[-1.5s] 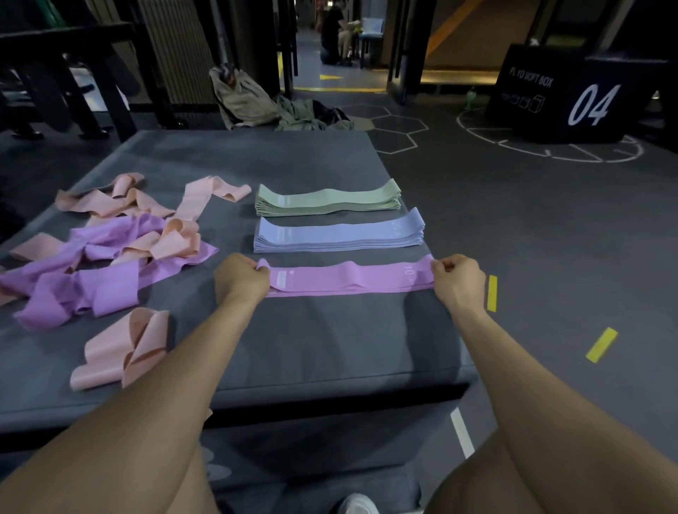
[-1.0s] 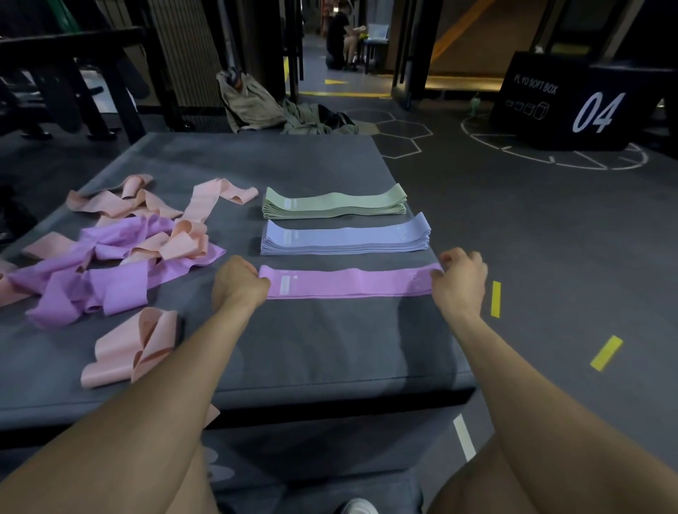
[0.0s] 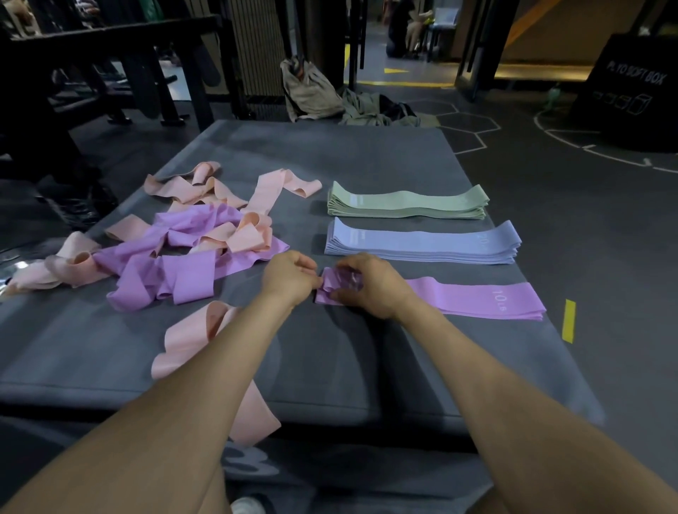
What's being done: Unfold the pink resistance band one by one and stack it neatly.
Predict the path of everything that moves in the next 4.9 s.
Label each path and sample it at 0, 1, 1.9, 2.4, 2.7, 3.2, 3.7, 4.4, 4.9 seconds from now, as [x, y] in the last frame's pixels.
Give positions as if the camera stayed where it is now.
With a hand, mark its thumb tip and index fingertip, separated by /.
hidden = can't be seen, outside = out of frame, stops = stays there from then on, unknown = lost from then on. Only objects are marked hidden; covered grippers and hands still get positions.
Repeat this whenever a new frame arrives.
pink-purple resistance band: [430, 295] [444, 303] [501, 300] [502, 302] [478, 312] [475, 316] [285, 266] stops
pink-purple resistance band: [164, 279] [164, 279] [164, 279] [164, 279] [164, 279] [164, 279] [190, 274] [149, 242] [177, 197]
left hand: [317, 284]/[317, 272] [322, 268]/[334, 261] [437, 299]/[446, 280] [406, 298]/[417, 284] [351, 306]/[370, 289] [319, 291]/[335, 274] [163, 289]/[163, 266] [146, 180]/[144, 197] [144, 82]/[154, 109]
right hand: [329, 293]/[336, 275] [350, 287]/[354, 259] [485, 314]/[482, 294] [444, 305]/[431, 284] [441, 320]/[422, 304] [393, 293]/[377, 276] [208, 282]/[218, 271] [172, 155]/[171, 165] [177, 117]/[181, 119]

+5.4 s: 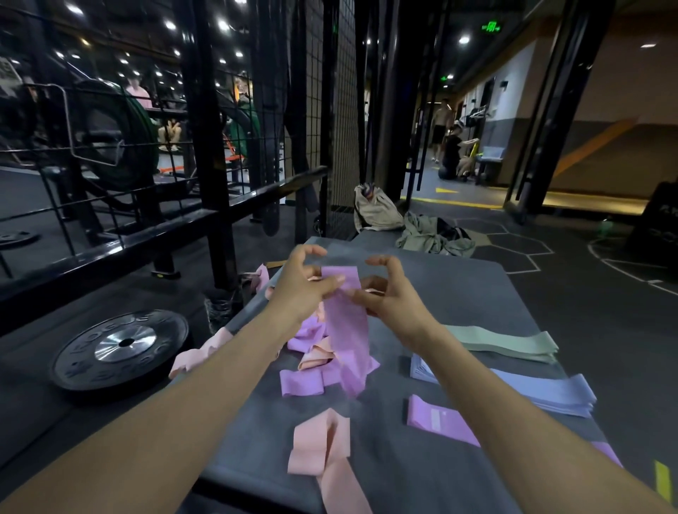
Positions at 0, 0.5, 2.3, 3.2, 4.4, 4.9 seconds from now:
pink-purple resistance band: [347, 329] [352, 340] [372, 356] [398, 379] [516, 436] [515, 440]
left hand: [341, 279]/[328, 255] [353, 276]/[356, 277] [290, 324]/[291, 325] [312, 347]/[314, 338] [412, 395]/[411, 389] [409, 407]/[414, 401]
right hand: [346, 292]/[360, 269] [357, 275]/[365, 279] [450, 382]/[457, 387] [472, 399]/[474, 393] [604, 448]/[611, 446] [593, 451]/[609, 452]

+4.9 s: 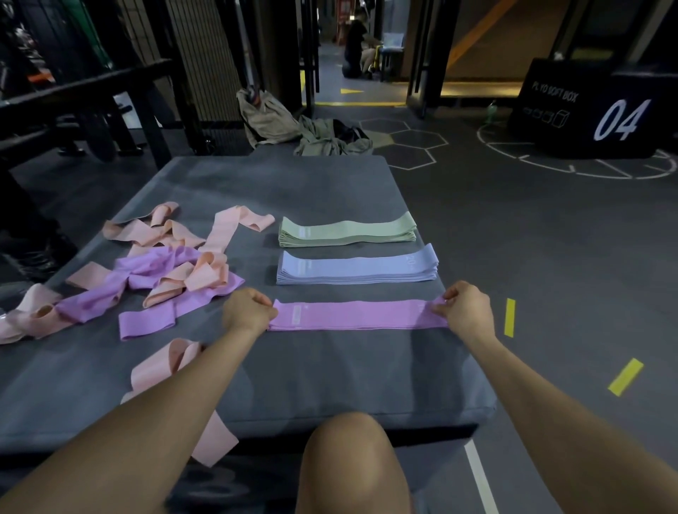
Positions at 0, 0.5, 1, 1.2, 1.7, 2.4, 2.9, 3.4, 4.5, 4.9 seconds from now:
pink-purple resistance band: [177, 307] [177, 307] [177, 307] [177, 307] [181, 308] [142, 272] [186, 256] [192, 246] [271, 264] [333, 279]
left hand: [272, 313]/[271, 306] [302, 328]/[300, 284] [298, 330]/[299, 300] [285, 317]/[285, 287] [149, 332]/[145, 308] [105, 258]/[100, 263] [91, 209]/[92, 205] [156, 196]/[163, 177] [151, 207]/[163, 215] [228, 257]/[234, 259]
right hand: [433, 305]/[445, 302] [359, 330]/[361, 289] [359, 332]/[358, 299] [337, 314]/[338, 285] [191, 308]/[189, 294] [119, 294]/[131, 280] [154, 237]/[146, 237] [168, 180]/[163, 202] [354, 304]/[362, 303] [431, 290]/[429, 292]

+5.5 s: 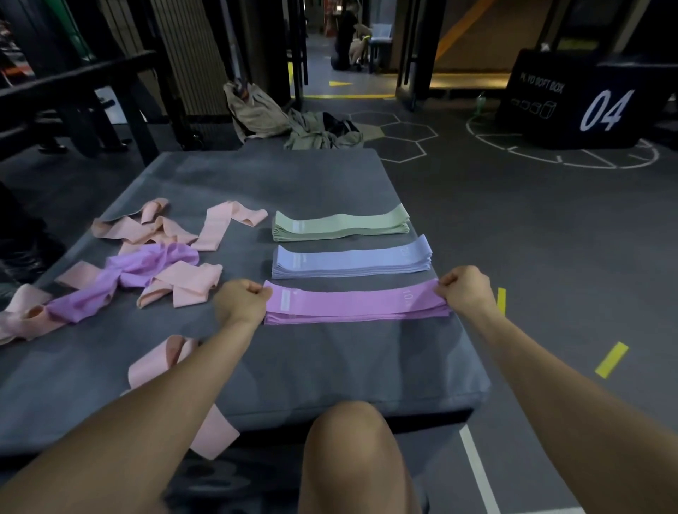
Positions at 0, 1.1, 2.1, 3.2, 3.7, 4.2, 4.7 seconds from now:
left hand: [268, 287]/[263, 292] [272, 304]/[265, 297] [261, 307]/[264, 298] [263, 314]/[265, 301] [259, 313]/[264, 302] [345, 315]/[336, 271] [350, 320]/[347, 290]
right hand: [439, 286]/[440, 286] [453, 293]/[449, 288] [300, 322]/[296, 289] [306, 316]/[294, 301] [371, 286]/[362, 282] [436, 284]/[449, 290] [441, 284]/[447, 277]

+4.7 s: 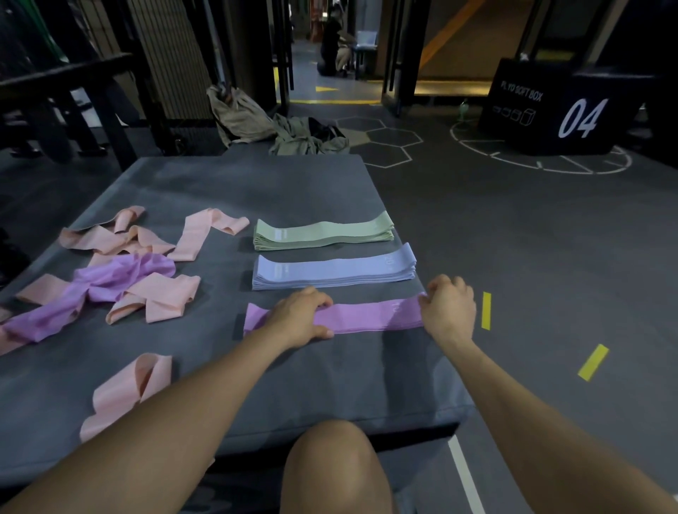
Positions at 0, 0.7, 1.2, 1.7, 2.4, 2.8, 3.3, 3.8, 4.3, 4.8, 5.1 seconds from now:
pink-purple resistance band: [347, 317] [322, 320] stops
pink-purple resistance band: [135, 267] [135, 267] [138, 267] [125, 262] [80, 202] [83, 213] [106, 254] [116, 196] [115, 219] [123, 268] [127, 280]
left hand: [333, 332]/[331, 301] [309, 307]/[308, 282] [110, 278]/[114, 258] [106, 268]/[103, 250] [41, 143]/[42, 162] [77, 120]/[45, 101] [66, 141]/[84, 139] [53, 154]/[69, 169] [71, 209]/[51, 222] [70, 225]/[63, 203] [10, 204]/[23, 187]
right hand: [426, 293]/[432, 286] [326, 310]/[323, 280] [161, 268]/[159, 263] [129, 239]/[125, 242] [47, 76]/[41, 89] [42, 85]/[44, 98] [76, 118]/[77, 127] [73, 181]/[127, 201] [136, 207]/[131, 212] [129, 263]/[131, 259] [176, 318]/[185, 303]

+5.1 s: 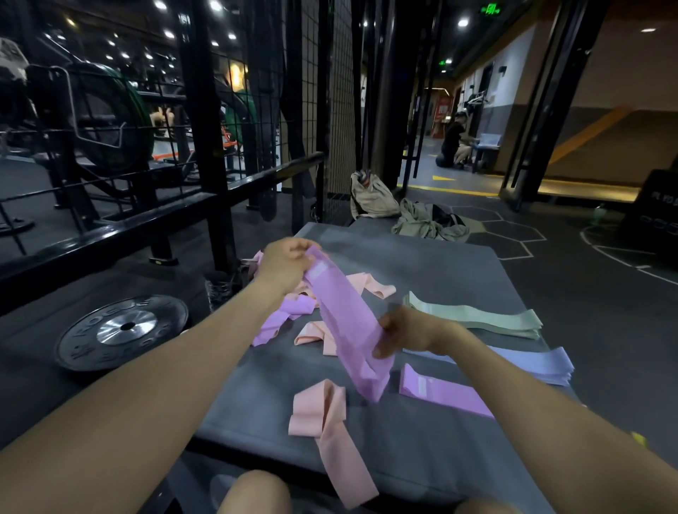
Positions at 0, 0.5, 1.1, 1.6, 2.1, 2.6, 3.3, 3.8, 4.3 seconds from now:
pink-purple resistance band: [350, 321] [349, 313] [393, 335] [463, 374] [481, 417] [483, 440] [496, 396] [490, 402] [492, 403]
left hand: [308, 259]/[319, 250] [270, 262]/[276, 256] [314, 296]/[320, 290] [371, 340]/[373, 329] [387, 371]/[388, 359] [384, 407]/[382, 396] [406, 362]/[402, 353] [409, 377]/[405, 368] [407, 379]/[403, 369]
right hand: [375, 359]/[386, 349] [420, 344]/[424, 345] [468, 366]/[475, 363] [550, 414]/[549, 398] [573, 439]/[583, 438] [584, 477]/[599, 477] [614, 424]/[605, 416] [604, 424]/[594, 416] [600, 428]/[595, 420]

